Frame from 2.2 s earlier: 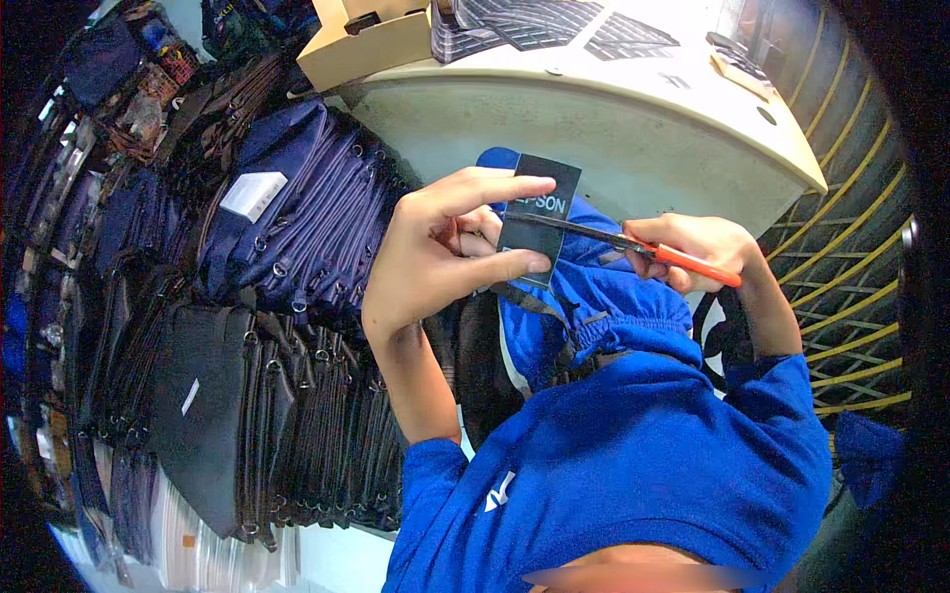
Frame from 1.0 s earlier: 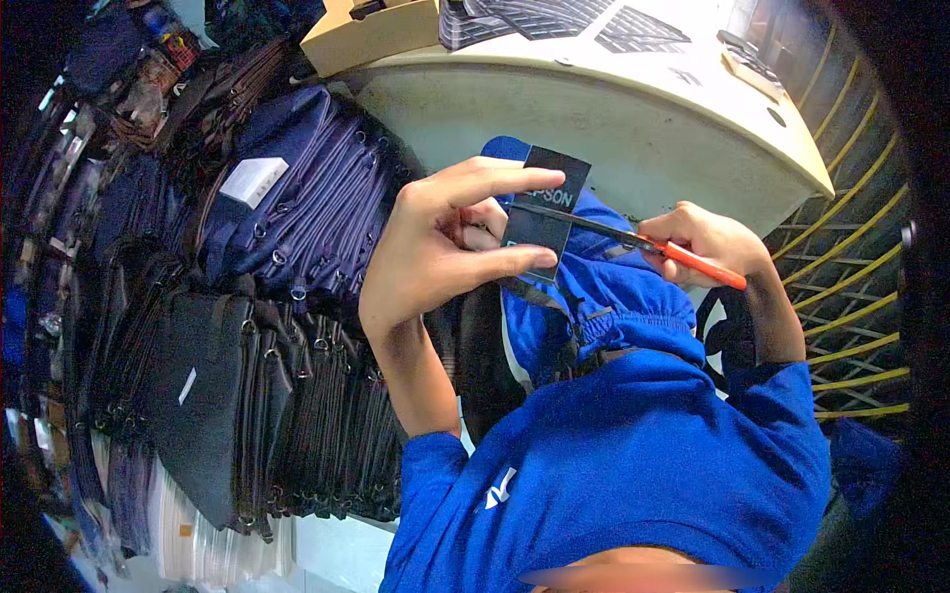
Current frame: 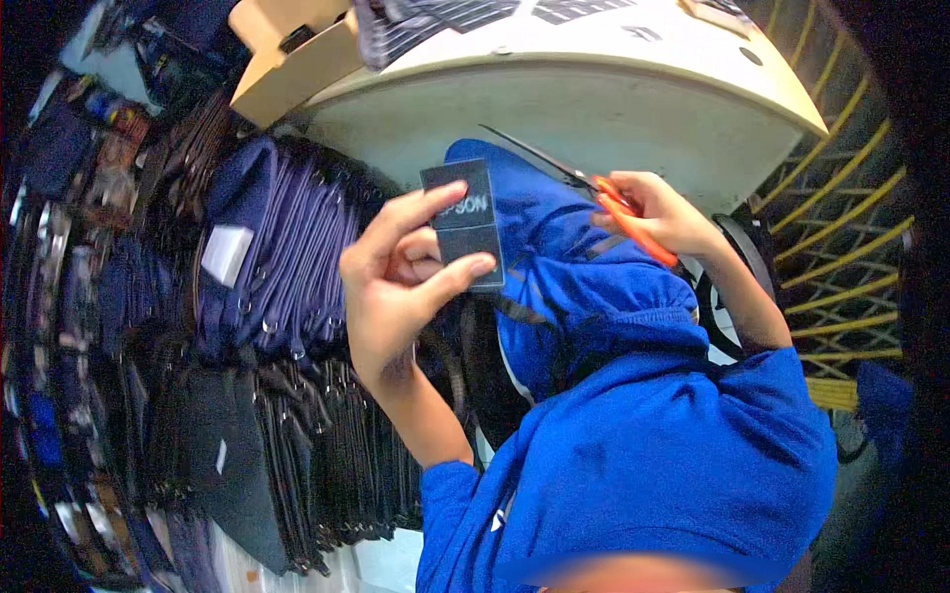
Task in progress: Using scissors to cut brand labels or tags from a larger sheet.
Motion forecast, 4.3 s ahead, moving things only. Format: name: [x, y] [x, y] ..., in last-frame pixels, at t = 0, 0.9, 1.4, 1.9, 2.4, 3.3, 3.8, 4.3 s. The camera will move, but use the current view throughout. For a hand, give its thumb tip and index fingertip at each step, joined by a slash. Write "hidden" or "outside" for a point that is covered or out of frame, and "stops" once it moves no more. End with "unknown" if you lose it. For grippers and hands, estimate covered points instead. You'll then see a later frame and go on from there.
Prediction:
orange-handled scissors: [594, 185] [663, 31] stops
black two-label EPSON strip: [465, 225] [600, 159] [605, 42] outside [662, 26] [632, 40] [632, 40] [642, 55]
small black EPSON label: [643, 33] [643, 33] [643, 33] [643, 33] [643, 33] [643, 33] [643, 33] [657, 48]
left hand: [481, 267]/[453, 194] [603, 179]/[605, 142] [610, 63]/[604, 31] [650, 12]/[646, 3] [669, 34]/[658, 18] [628, 40]/[631, 20] [655, 61]/[647, 25] [652, 62]/[647, 48]
right hand: [593, 218]/[605, 218] [682, 52]/[694, 43] [678, 41]/[688, 47] [575, 79]/[515, 102] [635, 64]/[564, 54] [695, 35]/[709, 43] [717, 50]/[715, 30] [714, 56]/[717, 40]

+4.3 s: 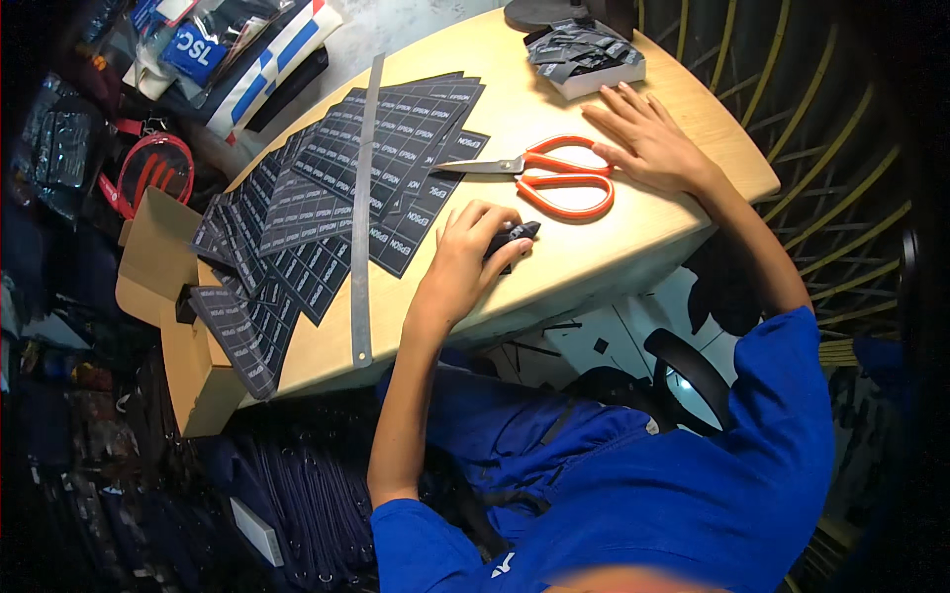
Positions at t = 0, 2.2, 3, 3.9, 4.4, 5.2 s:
curled black EPSON label sheet: hidden hidden hidden [231, 238] [211, 224] [170, 186]
left hand: [524, 248]/[512, 221] [460, 229]/[405, 197] [253, 272]/[219, 262] [214, 234]/[191, 229] [189, 228]/[191, 238] [68, 151]/[70, 156]
right hand: [600, 149]/[595, 108] [644, 133]/[653, 99] [543, 163]/[538, 135] [541, 173]/[539, 144] stops

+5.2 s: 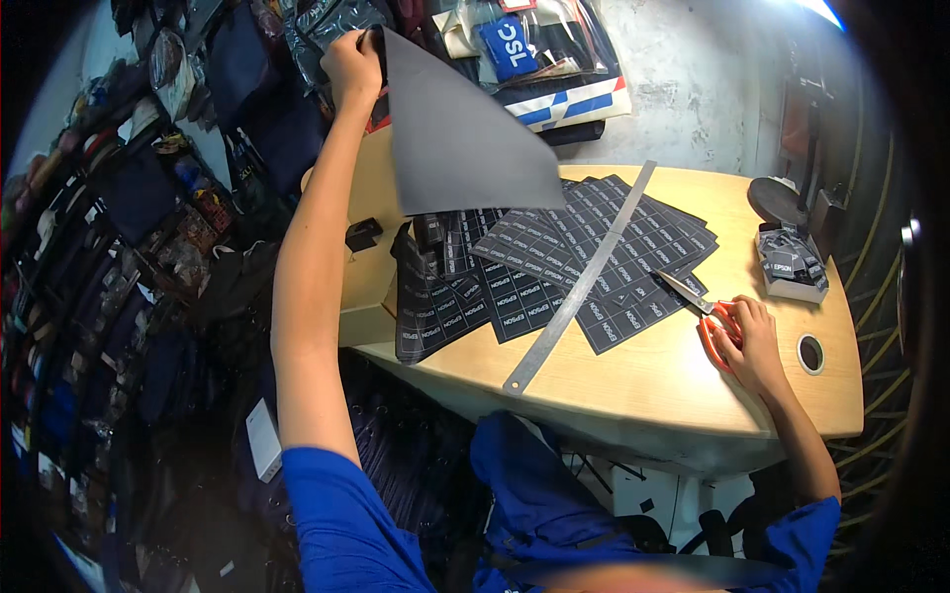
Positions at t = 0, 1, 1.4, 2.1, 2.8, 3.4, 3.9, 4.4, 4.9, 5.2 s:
orange-handled scissors: [708, 310] [708, 310] [708, 310] [708, 310] [771, 341] [784, 442] [677, 526] [669, 508] [680, 488] [682, 478]
curled black EPSON label sheet: [457, 141] [530, 236] [520, 245] [580, 261] stops
rectangular black EPSON label sheet: hidden hidden hidden [578, 182] [643, 369] [645, 375] [655, 383] [659, 385] [657, 378] [657, 376]
left hand: [378, 30]/[373, 35] [610, 280]/[587, 239] [585, 253]/[581, 253] [591, 223]/[594, 214] [683, 478]/[685, 466] [672, 422]/[679, 435] [682, 432]/[683, 433] [679, 437]/[679, 439] [676, 434]/[676, 435] [676, 431]/[674, 431]
right hand: [722, 334]/[733, 312] [721, 334]/[731, 311] [717, 333]/[729, 314] [718, 336]/[732, 319] [776, 373]/[789, 369] [753, 472]/[785, 443] [640, 554]/[653, 545] [638, 536]/[639, 520] [657, 521]/[643, 506] [662, 514]/[646, 500]

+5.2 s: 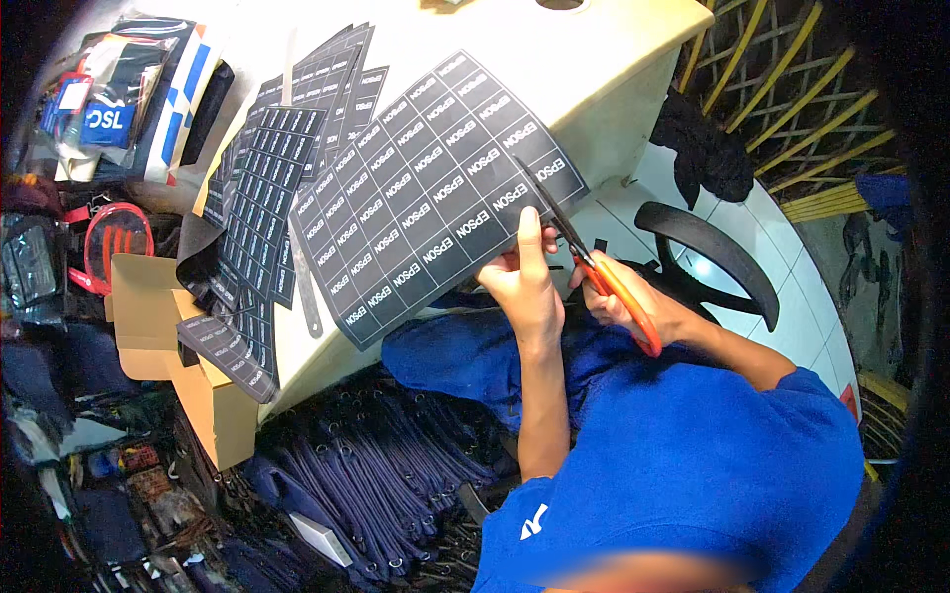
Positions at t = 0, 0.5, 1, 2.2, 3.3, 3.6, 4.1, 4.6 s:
orange-handled scissors: [582, 255] [582, 251] [584, 248] [585, 247] [581, 248] [580, 248] [579, 248] [575, 234]
left hand: [528, 212]/[528, 213] [535, 209]/[531, 209] [530, 203]/[531, 200] [539, 205]/[533, 202] [533, 204]/[522, 199] [534, 205]/[519, 200] [508, 192]/[494, 182] [516, 199]/[503, 191]
right hand: [603, 303]/[581, 290] [599, 299]/[578, 287] [603, 296]/[578, 283] [586, 283]/[596, 288] [583, 297]/[596, 296] [584, 297]/[595, 296] [585, 292]/[595, 294] [582, 278]/[583, 283]

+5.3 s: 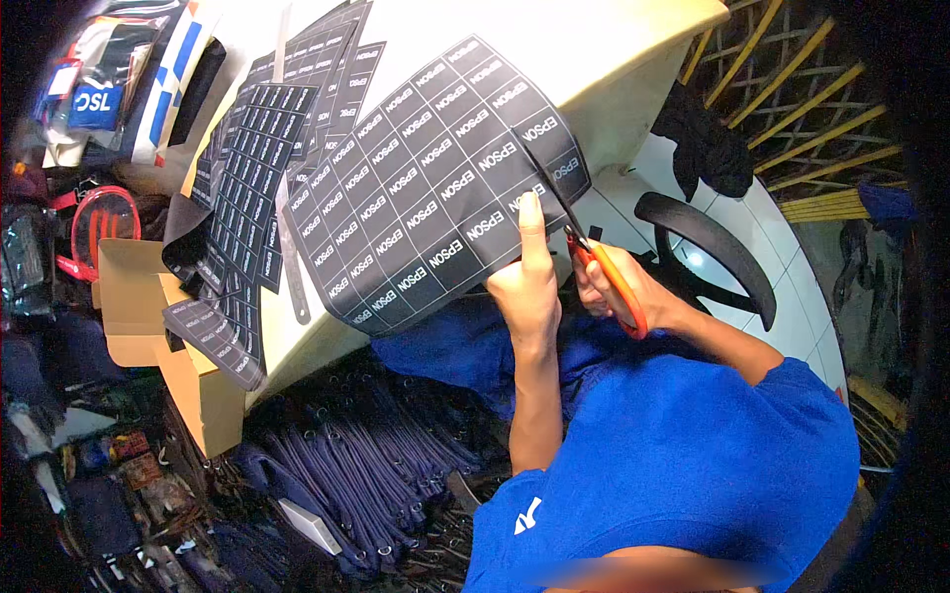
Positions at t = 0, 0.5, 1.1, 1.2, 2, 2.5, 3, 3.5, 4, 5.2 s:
orange-handled scissors: [579, 237] [580, 237] [580, 236] [579, 237] [576, 231] [575, 219] [573, 217] [573, 215] [573, 216] [568, 202]
left hand: [530, 201]/[504, 188] [530, 201]/[503, 187] [531, 201]/[503, 186] [530, 201]/[503, 187] [498, 207]/[468, 193] [501, 215]/[466, 199] [497, 215]/[465, 201] [497, 214]/[464, 200] [501, 215]/[464, 200] [503, 221]/[467, 207]
right hand: [580, 266]/[585, 281] [578, 269]/[591, 283] [580, 266]/[586, 282] [580, 266]/[587, 283] [576, 263]/[569, 271] [573, 249]/[567, 261] [562, 237]/[566, 254] [557, 247]/[568, 257] [562, 238]/[571, 258] [558, 227]/[562, 243]

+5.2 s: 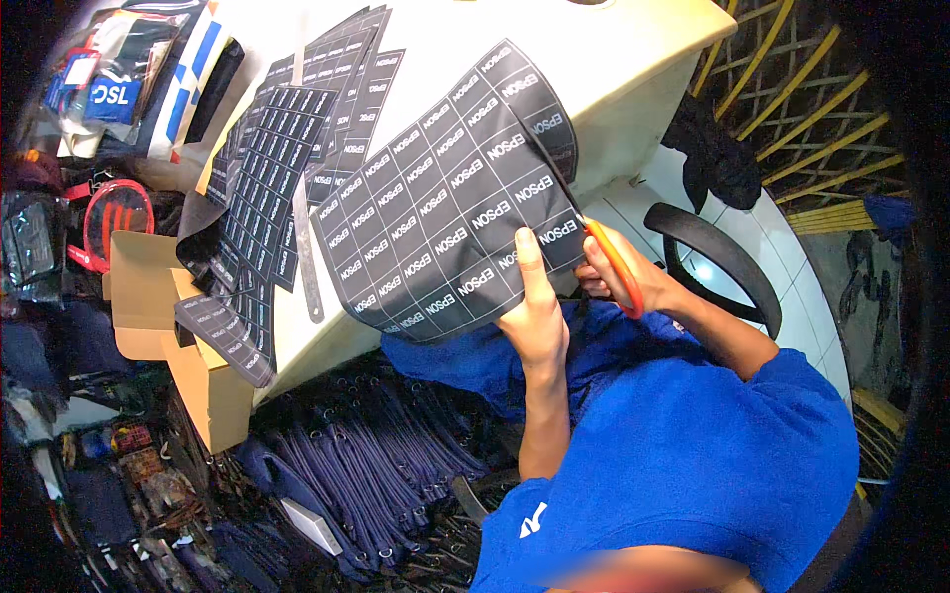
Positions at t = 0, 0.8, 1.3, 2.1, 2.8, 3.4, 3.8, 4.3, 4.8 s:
orange-handled scissors: [583, 219] [581, 213] [581, 213] [581, 212] [581, 211] [580, 210] [579, 198] stops
left hand: [524, 236]/[489, 221] [527, 244]/[500, 227] [533, 244]/[496, 227] [527, 245]/[496, 230] [531, 246]/[493, 228] [532, 245]/[491, 231] [537, 252]/[494, 235] stops
right hand: [574, 243]/[576, 259] [571, 228]/[563, 249] [572, 228]/[563, 255] [571, 227]/[570, 255] [573, 227]/[567, 253] [570, 223]/[566, 250] [567, 215]/[551, 226] [565, 206]/[552, 229] [566, 206]/[555, 235]

